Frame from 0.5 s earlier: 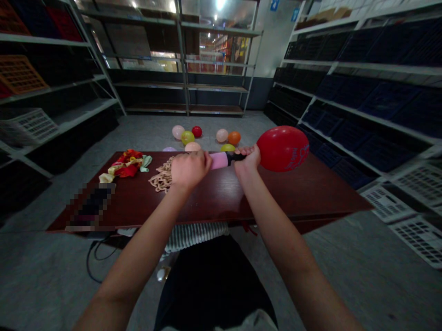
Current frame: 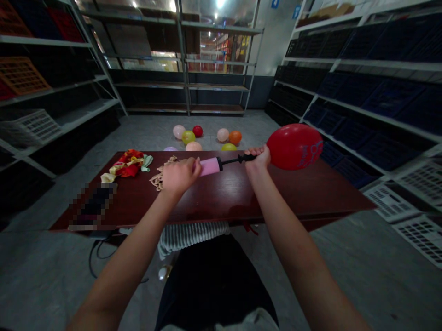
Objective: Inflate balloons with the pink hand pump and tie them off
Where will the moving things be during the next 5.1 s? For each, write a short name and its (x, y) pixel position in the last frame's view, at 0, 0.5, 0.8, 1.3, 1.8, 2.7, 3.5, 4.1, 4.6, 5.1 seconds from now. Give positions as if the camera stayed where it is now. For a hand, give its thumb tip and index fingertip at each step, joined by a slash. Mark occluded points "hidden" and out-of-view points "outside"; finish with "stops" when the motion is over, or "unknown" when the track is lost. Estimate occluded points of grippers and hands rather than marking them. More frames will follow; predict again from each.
pink hand pump: (209, 166) (199, 159) (207, 158) (211, 163) (206, 167) (215, 159) (205, 169) (217, 161) (209, 164) (203, 164)
red balloon with blue cartoon print: (295, 147) (295, 155) (286, 156) (283, 144) (303, 153) (281, 160) (299, 164) (275, 158) (295, 149) (301, 159)
left hand: (197, 160)/(191, 168) (183, 152)/(178, 159) (197, 151)/(191, 158) (202, 156)/(198, 162) (194, 158)/(189, 166) (210, 151)/(202, 156) (193, 161)/(186, 168) (211, 153)/(203, 158) (199, 157)/(193, 164) (186, 157)/(183, 163)
right hand: (262, 145)/(263, 152) (266, 148)/(269, 154) (257, 148)/(259, 155) (251, 142)/(250, 151) (271, 148)/(273, 154) (250, 149)/(253, 156) (267, 156)/(270, 163) (246, 150)/(251, 156) (260, 146)/(263, 152) (267, 151)/(270, 157)

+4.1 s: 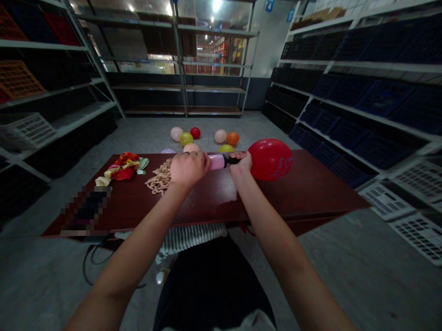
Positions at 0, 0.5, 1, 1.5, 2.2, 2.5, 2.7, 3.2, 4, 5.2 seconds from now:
pink hand pump: (212, 163) (205, 166) (198, 165) (211, 162) (206, 169) (201, 171) (199, 166) (208, 167) (199, 169) (213, 165)
red balloon with blue cartoon print: (270, 159) (289, 150) (295, 159) (279, 156) (287, 154) (301, 161) (299, 163) (280, 160) (298, 160) (293, 154)
left hand: (205, 155)/(198, 159) (194, 159)/(188, 166) (181, 159)/(178, 165) (201, 154)/(196, 159) (204, 175)/(202, 166) (191, 174)/(191, 166) (186, 173)/(183, 165) (201, 171)/(200, 167) (189, 176)/(186, 166) (206, 171)/(203, 163)
right hand: (241, 151)/(246, 157) (255, 147)/(257, 153) (262, 152)/(264, 157) (248, 149)/(249, 156) (251, 151)/(253, 157) (265, 154)/(268, 160) (264, 155)/(267, 160) (248, 150)/(247, 158) (263, 155)/(267, 160) (255, 151)/(259, 156)

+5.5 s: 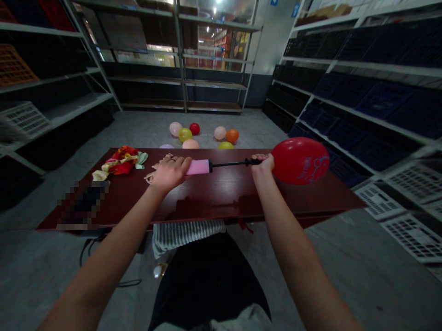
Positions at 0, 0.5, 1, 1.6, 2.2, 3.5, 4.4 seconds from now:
pink hand pump: (202, 166) (204, 157) (214, 165) (204, 171) (213, 162) (199, 164) (203, 167)
red balloon with blue cartoon print: (300, 161) (293, 161) (284, 155) (300, 163) (290, 164) (293, 162) (280, 153)
left hand: (189, 172)/(189, 162) (189, 156)/(190, 154) (208, 172)/(206, 164) (193, 176)/(191, 165) (205, 162)/(206, 157) (188, 170)/(192, 159) (200, 172)/(200, 159)
right hand: (263, 154)/(268, 158) (262, 150)/(266, 156) (251, 150)/(254, 157) (266, 155)/(271, 161) (258, 154)/(260, 160) (258, 155)/(261, 159) (237, 152)/(239, 158)

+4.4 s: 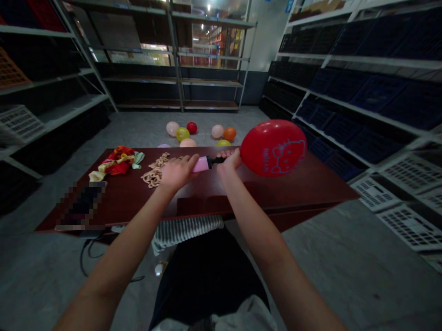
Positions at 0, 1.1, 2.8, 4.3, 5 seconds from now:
pink hand pump: (199, 165) (166, 147) (179, 148) (181, 154) (190, 157)
red balloon with blue cartoon print: (274, 148) (247, 151) (262, 152) (267, 155) (273, 144)
left hand: (196, 170)/(195, 157) (165, 148)/(165, 141) (174, 148)/(176, 142) (177, 153)/(180, 148) (187, 161)/(187, 151)
right hand: (232, 149)/(234, 154) (211, 140)/(210, 147) (226, 142)/(227, 146) (231, 146)/(235, 151) (234, 140)/(235, 146)

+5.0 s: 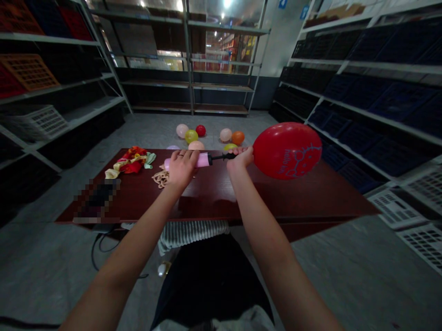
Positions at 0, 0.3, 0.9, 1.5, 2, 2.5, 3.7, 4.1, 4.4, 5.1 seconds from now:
pink hand pump: (201, 160) (188, 160) (205, 152) (206, 155) (191, 151) (202, 155) (200, 156) (210, 155) (207, 161) (192, 152)
red balloon with blue cartoon print: (287, 151) (292, 160) (296, 159) (302, 154) (295, 162) (278, 158) (293, 164) (286, 153) (299, 153) (293, 161)
left hand: (198, 164)/(198, 154) (181, 161)/(186, 154) (200, 150)/(203, 145) (198, 158)/(202, 150) (183, 151)/(188, 144) (197, 156)/(202, 148) (192, 156)/(196, 150) (209, 155)/(209, 151) (205, 166)/(204, 157) (186, 151)/(190, 145)
right hand: (246, 145)/(247, 152) (254, 150)/(256, 156) (253, 147)/(254, 154) (260, 146)/(261, 153) (260, 148)/(262, 155) (244, 147)/(245, 154) (257, 150)/(258, 156) (246, 144)/(247, 151) (254, 148)/(253, 154) (256, 148)/(256, 154)

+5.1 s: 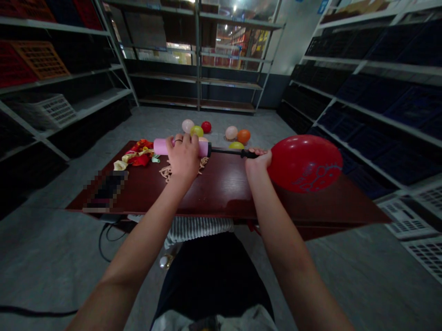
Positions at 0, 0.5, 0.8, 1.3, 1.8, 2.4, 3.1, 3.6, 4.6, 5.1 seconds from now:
pink hand pump: (202, 148) (222, 161) (210, 165) (196, 160) (212, 158) (203, 158) (210, 154) (213, 158) (210, 158) (205, 168)
red balloon with blue cartoon print: (305, 164) (309, 158) (296, 165) (299, 165) (283, 158) (305, 161) (305, 155) (302, 150) (293, 155) (295, 145)
left hand: (196, 147)/(200, 141) (218, 165)/(220, 158) (205, 170)/(206, 160) (188, 161)/(191, 153) (212, 157)/(214, 154) (196, 161)/(197, 153) (206, 151)/(209, 148) (206, 160)/(209, 153) (209, 156)/(213, 152) (206, 172)/(204, 162)
right hand: (266, 148)/(266, 154) (260, 150)/(258, 158) (259, 155)/(258, 161) (260, 152)/(263, 158) (250, 147)/(251, 154) (265, 148)/(266, 155) (260, 146)/(260, 153) (253, 148)/(254, 154) (253, 148)/(255, 156) (246, 148)/(247, 156)

